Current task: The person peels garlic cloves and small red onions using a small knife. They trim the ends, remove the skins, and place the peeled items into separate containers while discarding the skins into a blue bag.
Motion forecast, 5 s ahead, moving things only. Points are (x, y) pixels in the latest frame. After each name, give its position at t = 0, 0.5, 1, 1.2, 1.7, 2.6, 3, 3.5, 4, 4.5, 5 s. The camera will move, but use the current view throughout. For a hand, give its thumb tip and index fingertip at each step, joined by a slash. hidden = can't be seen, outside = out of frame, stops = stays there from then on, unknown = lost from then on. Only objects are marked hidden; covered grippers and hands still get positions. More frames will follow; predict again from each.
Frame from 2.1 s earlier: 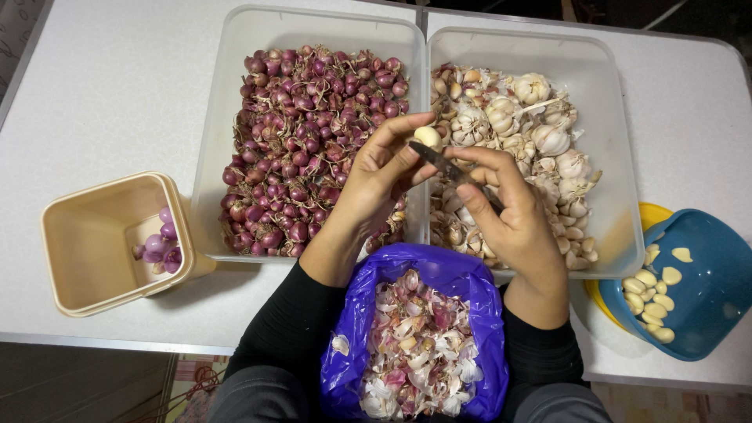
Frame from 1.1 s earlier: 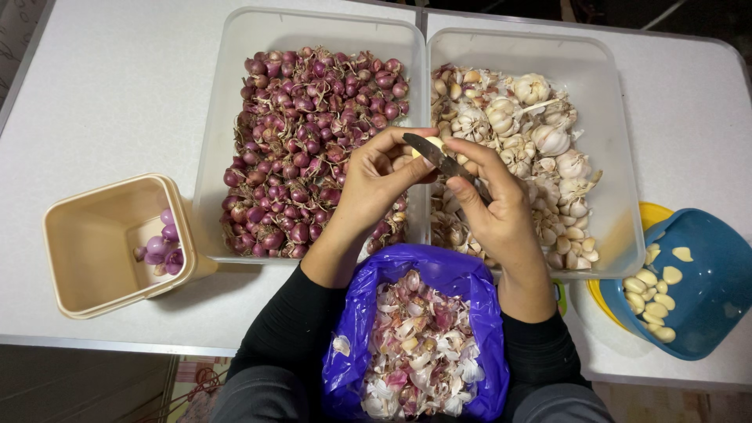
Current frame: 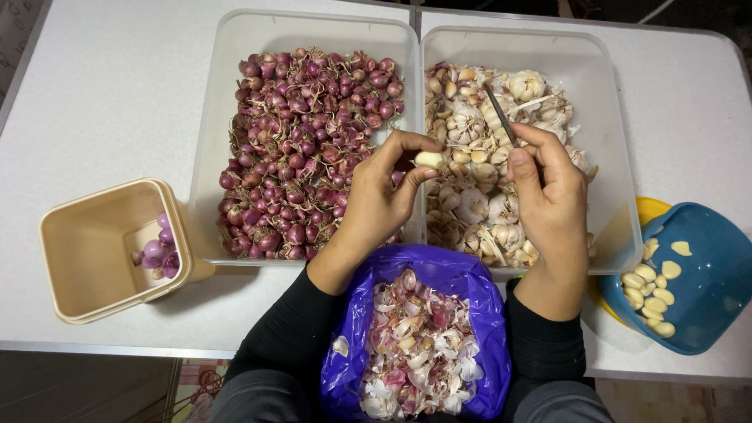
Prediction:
small knife: (504, 122) (471, 161) (457, 173) (457, 171) (628, 156) (667, 212) (602, 154) (515, 156) (486, 173) (485, 174) (514, 153)
peeled garlic clove: (429, 160) (440, 169) (444, 178) (443, 177) (568, 166) hidden hidden hidden hidden hidden hidden
small garlic bulb: hidden hidden hidden hidden (488, 179) (488, 179) (488, 179) (488, 179) (488, 179) (478, 181) (474, 163)
left hand: (434, 170)/(431, 150) (439, 175)/(434, 160) (441, 181)/(430, 171) (437, 178)/(428, 171) (446, 179)/(432, 131) (362, 126)/(352, 97) (362, 125)/(351, 96) (360, 124)/(349, 96) (363, 123)/(354, 95) (363, 126)/(356, 98) (417, 152)/(413, 120)
right hand: (512, 151)/(514, 127) (456, 184)/(467, 150) (433, 184)/(459, 170) (431, 181)/(457, 169) (560, 166)/(581, 149) (644, 218)/(661, 202) (566, 164)/(570, 161) (516, 181)/(519, 166) (499, 190)/(490, 167) (483, 197)/(484, 171) (476, 172)/(479, 146)

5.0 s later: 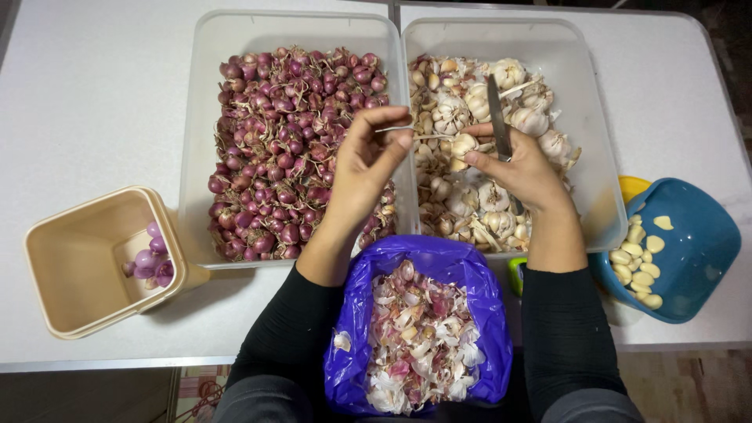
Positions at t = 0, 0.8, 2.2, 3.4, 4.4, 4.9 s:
small knife: (501, 136) (482, 151) (457, 142) (454, 148) (446, 204) (477, 224)
small garlic bulb: (463, 148) (438, 147) (422, 138) (425, 139) (423, 143) (391, 222)
left hand: (406, 140)/(400, 109) (427, 155)/(438, 132) (405, 141)/(415, 114) (415, 147)/(419, 111) (424, 159)/(427, 120) (377, 222)/(399, 193)
right hand: (465, 157)/(466, 132) (437, 177)/(454, 136) (473, 162)/(458, 134) (472, 168)/(450, 135) (463, 217)/(443, 180) (480, 251)/(469, 209)

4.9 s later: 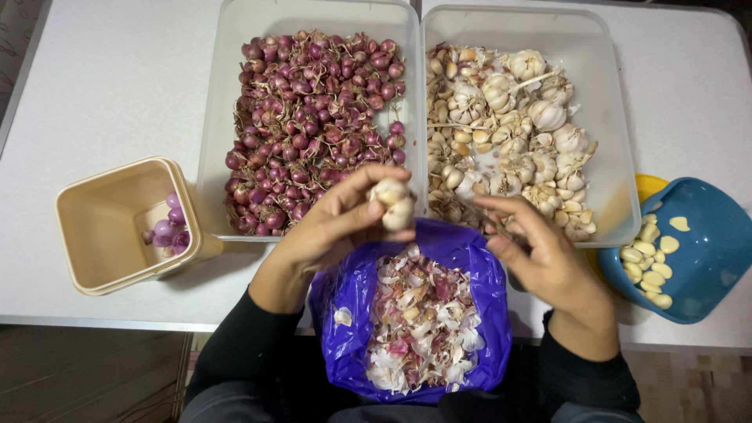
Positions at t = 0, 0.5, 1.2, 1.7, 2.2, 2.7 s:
small knife: (482, 214) (509, 243) (539, 281) (514, 372) (512, 340) (559, 306)
small garlic bulb: (392, 203) (355, 264) (367, 273) (366, 320) (312, 298) (263, 265)
blue plastic bag of peels: (414, 313) (424, 322) (425, 325) (428, 319) (425, 317) (417, 298)
left hand: (380, 204)/(404, 178) (349, 277)/(365, 243) (365, 292)/(367, 248) (357, 336)/(370, 306) (338, 299)/(326, 293) (292, 257)/(279, 260)
right hand: (483, 241)/(474, 198) (521, 275)/(521, 240) (514, 297)/(523, 262) (493, 387)/(475, 344) (519, 350)/(498, 329) (532, 299)/(530, 291)

